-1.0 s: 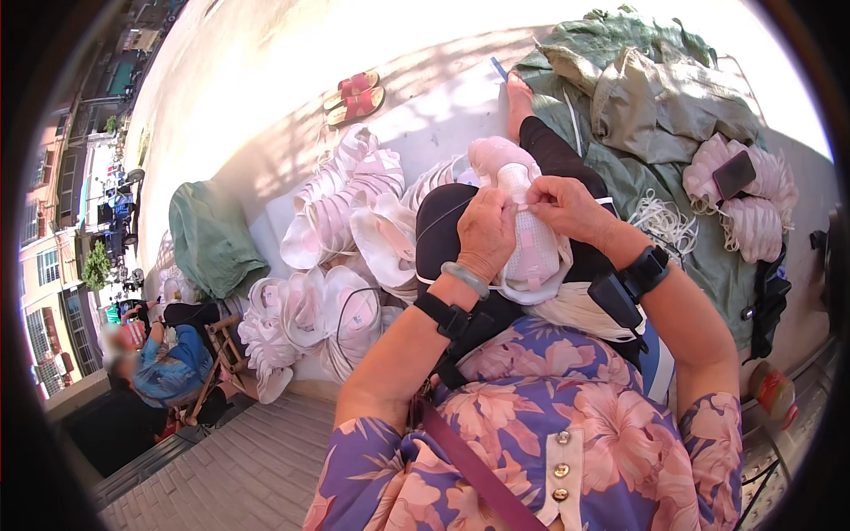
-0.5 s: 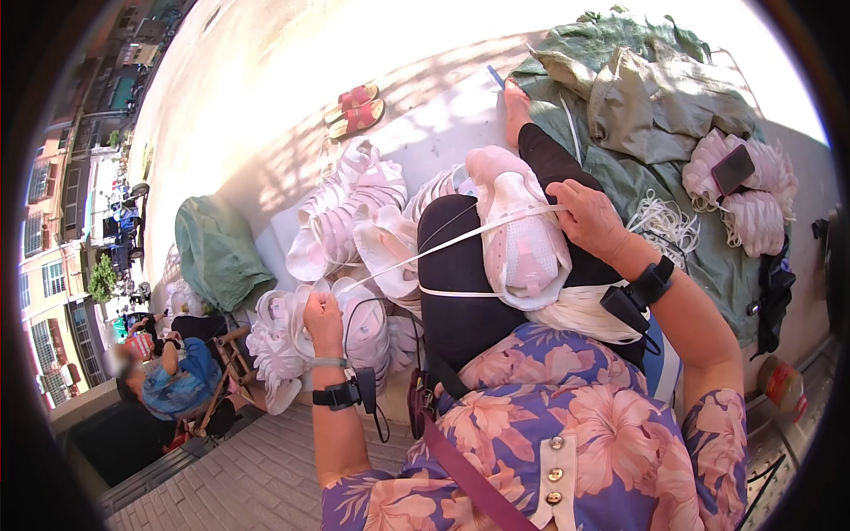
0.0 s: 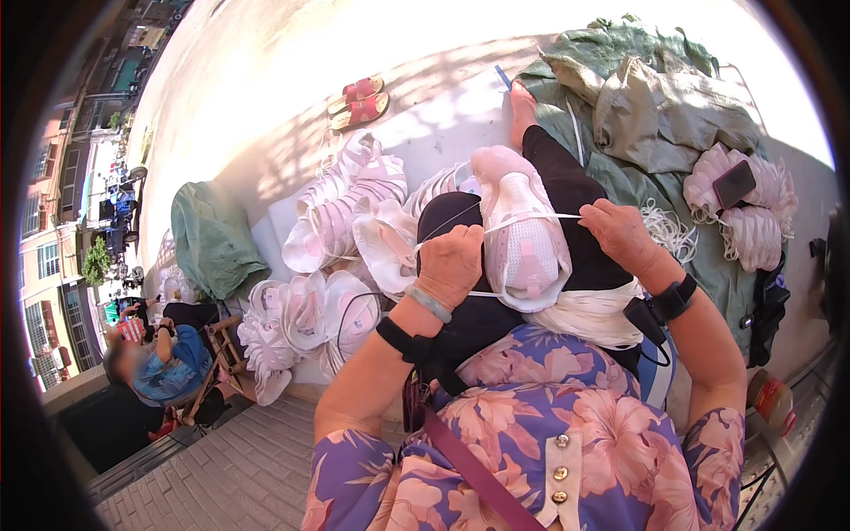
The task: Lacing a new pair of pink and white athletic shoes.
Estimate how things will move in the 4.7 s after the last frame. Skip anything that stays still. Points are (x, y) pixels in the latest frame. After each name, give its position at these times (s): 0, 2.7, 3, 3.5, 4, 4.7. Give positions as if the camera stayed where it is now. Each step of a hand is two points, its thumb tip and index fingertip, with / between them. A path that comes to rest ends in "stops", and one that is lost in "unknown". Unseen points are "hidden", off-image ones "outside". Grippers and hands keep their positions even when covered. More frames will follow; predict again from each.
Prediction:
white flat shoelace: (521, 216) (600, 265) (532, 270) (527, 215) stops
left hand: (471, 237)/(470, 236) (98, 259)/(100, 252) (91, 277)/(95, 281) (464, 258)/(460, 259) (527, 252)/(528, 243) (525, 252)/(527, 239)

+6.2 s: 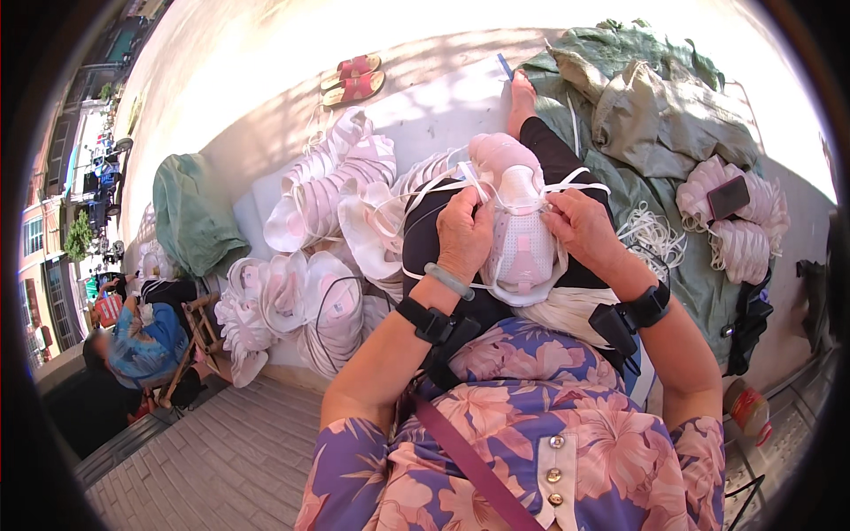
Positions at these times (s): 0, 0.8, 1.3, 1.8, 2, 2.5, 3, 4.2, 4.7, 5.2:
white flat shoelace: (518, 208) (524, 210) (518, 210) (500, 208) (498, 207) (496, 209) (529, 207) (516, 216) (520, 212) (540, 199)
left hand: (490, 204)/(488, 192) (504, 206)/(504, 201) (513, 237)/(503, 196) (496, 228)/(488, 210) (493, 230)/(490, 214) (496, 223)/(500, 202) (504, 234)/(496, 215) (459, 197)/(464, 189) (485, 217)/(484, 205) (517, 214)/(498, 188)
right hand: (547, 217)/(551, 209) (546, 215)/(546, 200) (541, 231)/(532, 221) (511, 227)/(519, 225) (507, 228)/(517, 225) (504, 226)/(508, 227) (695, 306)/(697, 312) (646, 282)/(648, 286) (650, 288)/(654, 285) (544, 252)/(540, 195)

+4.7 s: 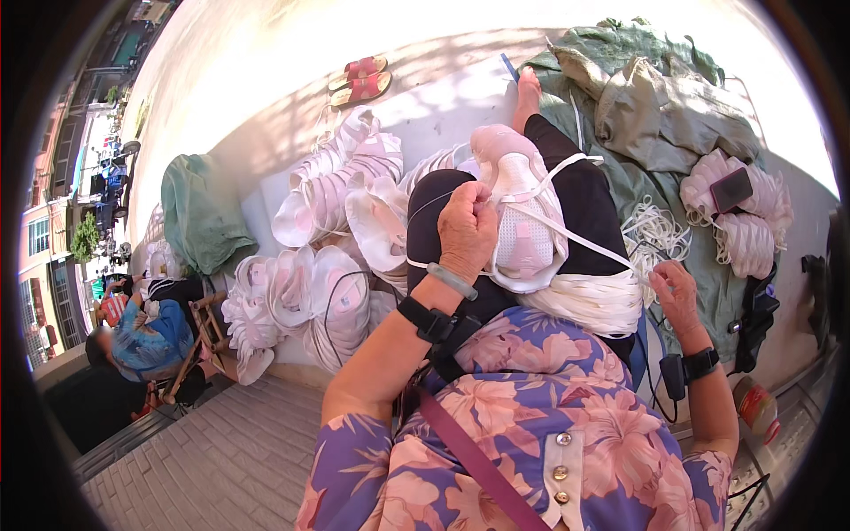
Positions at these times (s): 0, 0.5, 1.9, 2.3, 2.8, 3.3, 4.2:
white flat shoelace: (523, 202) (541, 186) (548, 212) (520, 208) (519, 204) (509, 200) (522, 208)
left hand: (488, 206)/(487, 195) (520, 203)/(500, 176) (531, 207)/(530, 203) (379, 289)/(374, 299) (294, 261)/(300, 269) (173, 287)/(186, 298) (277, 327)/(280, 337)
right hand: (654, 277)/(659, 274) (547, 239)/(542, 183) (562, 225)/(558, 197) (559, 235)/(568, 194) (558, 188)/(563, 198) (558, 175)/(558, 177) (556, 164)/(561, 185)

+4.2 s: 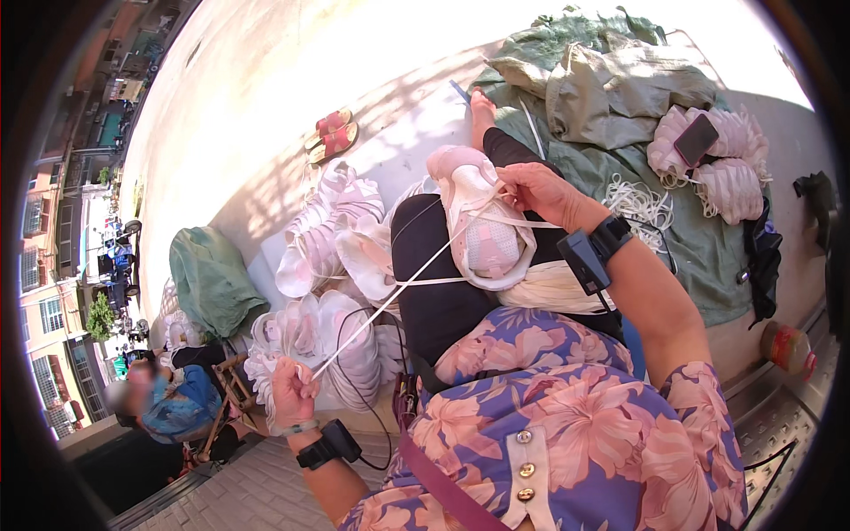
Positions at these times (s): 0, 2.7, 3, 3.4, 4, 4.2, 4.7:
white flat shoelace: (475, 218) (435, 252) (437, 227) (455, 231) (512, 205) (572, 266) (569, 255)
left hand: (286, 364)/(290, 372) (314, 264)/(327, 262) (413, 236)/(426, 234) (442, 233)/(456, 229) (512, 251)/(513, 223) (542, 318)/(543, 311) (525, 310)/(513, 309)

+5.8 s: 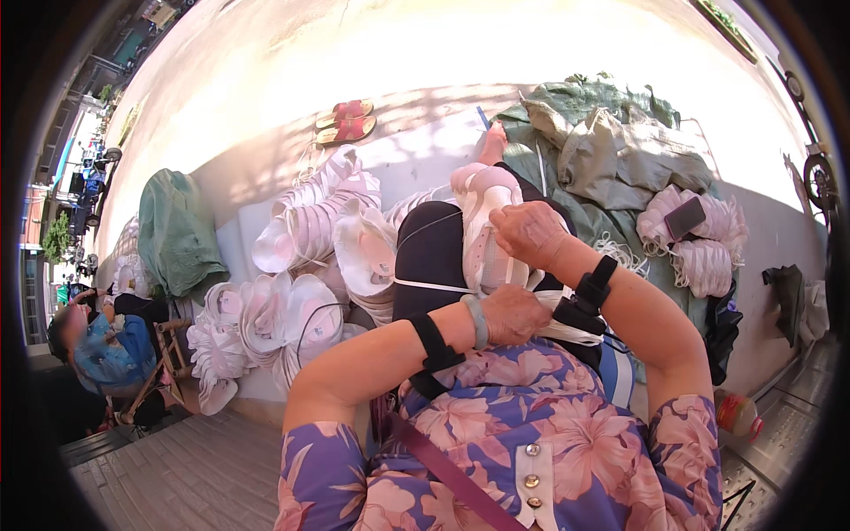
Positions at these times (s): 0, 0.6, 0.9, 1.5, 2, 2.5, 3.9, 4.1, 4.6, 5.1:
white flat shoelace: (510, 269) (494, 256) (506, 260) (515, 249) (512, 256) (502, 237) (503, 233) (507, 232) (504, 235) (507, 243)
left hand: (534, 327)/(535, 323) (538, 312)/(534, 313) (547, 308)/(541, 311) (551, 307)/(547, 307) (546, 321)/(537, 319) (544, 320)/(534, 317) (538, 314)/(527, 313) (548, 309)/(535, 309) (561, 306)/(547, 307) (561, 367)/(550, 361)
right hand: (499, 233)/(504, 224) (499, 226)/(505, 226) (501, 223)/(507, 218) (507, 195)/(510, 193) (497, 215)/(494, 213) (519, 223)/(520, 217) (534, 222)/(528, 221) (528, 199)/(528, 199) (485, 206)/(503, 206) (508, 201)/(521, 207)

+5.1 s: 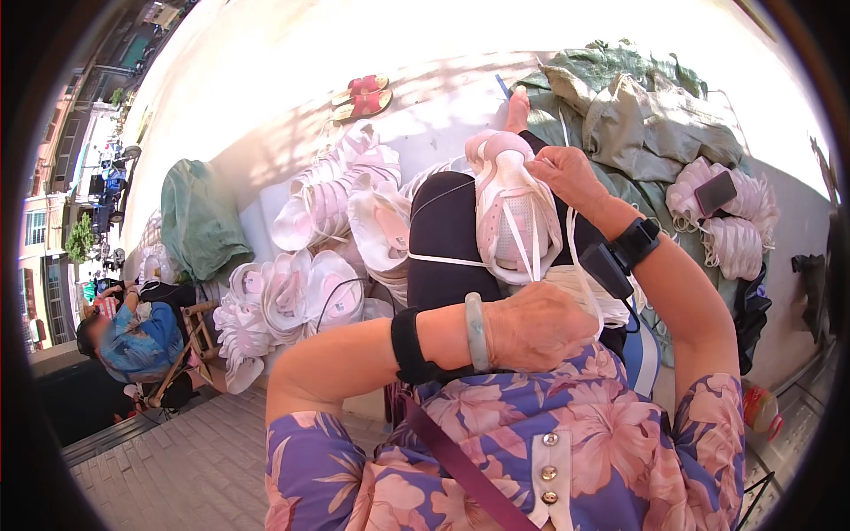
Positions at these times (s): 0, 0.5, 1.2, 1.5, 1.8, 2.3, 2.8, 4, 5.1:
white flat shoelace: (523, 212) (507, 230) (519, 229) (530, 232) (532, 234) (529, 248) (513, 209) stops
left hand: (579, 348)/(567, 340) (499, 281)/(499, 274) (536, 333)/(530, 328) (569, 372)/(563, 359) (594, 365)/(579, 355) (526, 371)/(527, 361) (355, 273)/(359, 283) (414, 254)/(415, 255) (469, 256)/(467, 277)
right hand: (525, 169)/(539, 175) (539, 228)/(554, 212) (541, 231)/(554, 206) (545, 231)/(554, 208) (555, 237)/(555, 222) (533, 264)/(535, 259) (622, 263)/(634, 267) (621, 219)/(617, 211) (581, 227)/(575, 238)

